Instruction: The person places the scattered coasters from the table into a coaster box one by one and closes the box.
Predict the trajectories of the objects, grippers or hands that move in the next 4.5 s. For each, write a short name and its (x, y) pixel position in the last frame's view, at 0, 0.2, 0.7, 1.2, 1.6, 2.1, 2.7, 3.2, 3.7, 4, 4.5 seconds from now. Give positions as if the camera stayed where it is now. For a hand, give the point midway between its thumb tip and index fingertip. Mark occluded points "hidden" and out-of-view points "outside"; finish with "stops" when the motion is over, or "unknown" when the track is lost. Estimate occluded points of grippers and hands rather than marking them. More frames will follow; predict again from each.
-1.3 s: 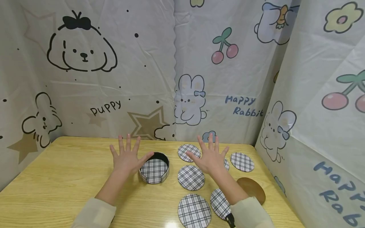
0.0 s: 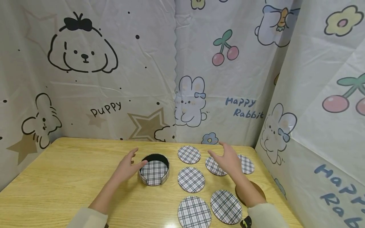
left hand: (143, 152) (143, 155) (144, 159) (145, 162) (146, 164) stops
right hand: (213, 145) (220, 146) (235, 148) (246, 155) (248, 160) (248, 164) (246, 168) (246, 168) (248, 166) stops

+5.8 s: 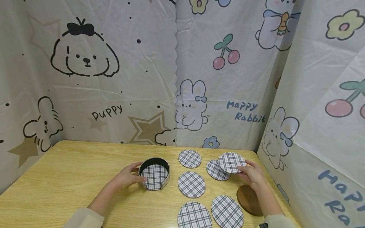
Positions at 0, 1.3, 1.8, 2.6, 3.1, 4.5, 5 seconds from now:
round plaid coaster: (232, 163) (208, 162) (196, 163) (181, 166) (173, 167) (157, 169) (156, 170)
right hand: (240, 163) (217, 159) (205, 160) (190, 162) (182, 161) (167, 163) (166, 164)

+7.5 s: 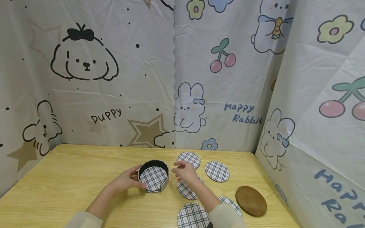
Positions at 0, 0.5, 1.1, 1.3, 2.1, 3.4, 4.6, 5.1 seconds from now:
round plaid coaster: (217, 172) (217, 172) (217, 172) (217, 172) (217, 171) (218, 173) (216, 168) (209, 168)
right hand: (173, 166) (193, 162) (217, 162) (222, 164) (225, 171) (224, 171) (222, 163) (215, 162)

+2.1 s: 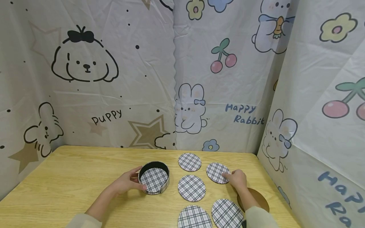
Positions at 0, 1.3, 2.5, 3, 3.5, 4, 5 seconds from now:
round plaid coaster: (218, 173) (219, 174) (217, 170) (210, 169) (202, 167) (194, 167) (176, 170)
right hand: (226, 173) (225, 172) (223, 165) (216, 163) (208, 161) (201, 162) (183, 162)

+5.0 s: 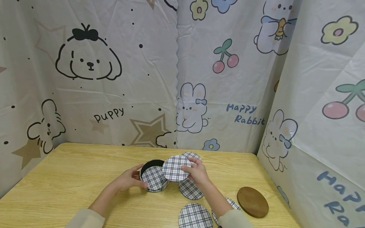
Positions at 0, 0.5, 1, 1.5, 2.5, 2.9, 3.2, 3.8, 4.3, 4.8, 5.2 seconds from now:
round plaid coaster: (177, 168) (171, 169) (166, 170) (161, 169) (154, 171) (154, 172) (154, 172) (154, 173) (155, 175) stops
right hand: (184, 160) (178, 161) (174, 162) (169, 161) (162, 162) (161, 162) (161, 163) (163, 164) (164, 165) (169, 166) (181, 169)

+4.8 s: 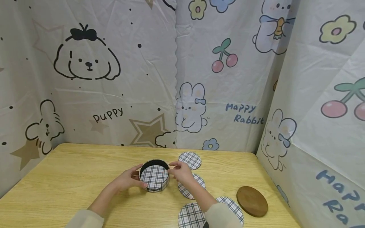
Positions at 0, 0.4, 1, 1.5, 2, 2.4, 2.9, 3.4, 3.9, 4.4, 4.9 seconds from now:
round plaid coaster: (230, 210) (230, 210) (230, 210) (230, 210) (230, 210) (229, 213) (230, 212) (231, 210) (229, 207) (222, 198) (213, 191)
right hand: (169, 166) (180, 169) (201, 179) (214, 191) (218, 198) (219, 201) (222, 199) (222, 194) (220, 191) (214, 182) (209, 175)

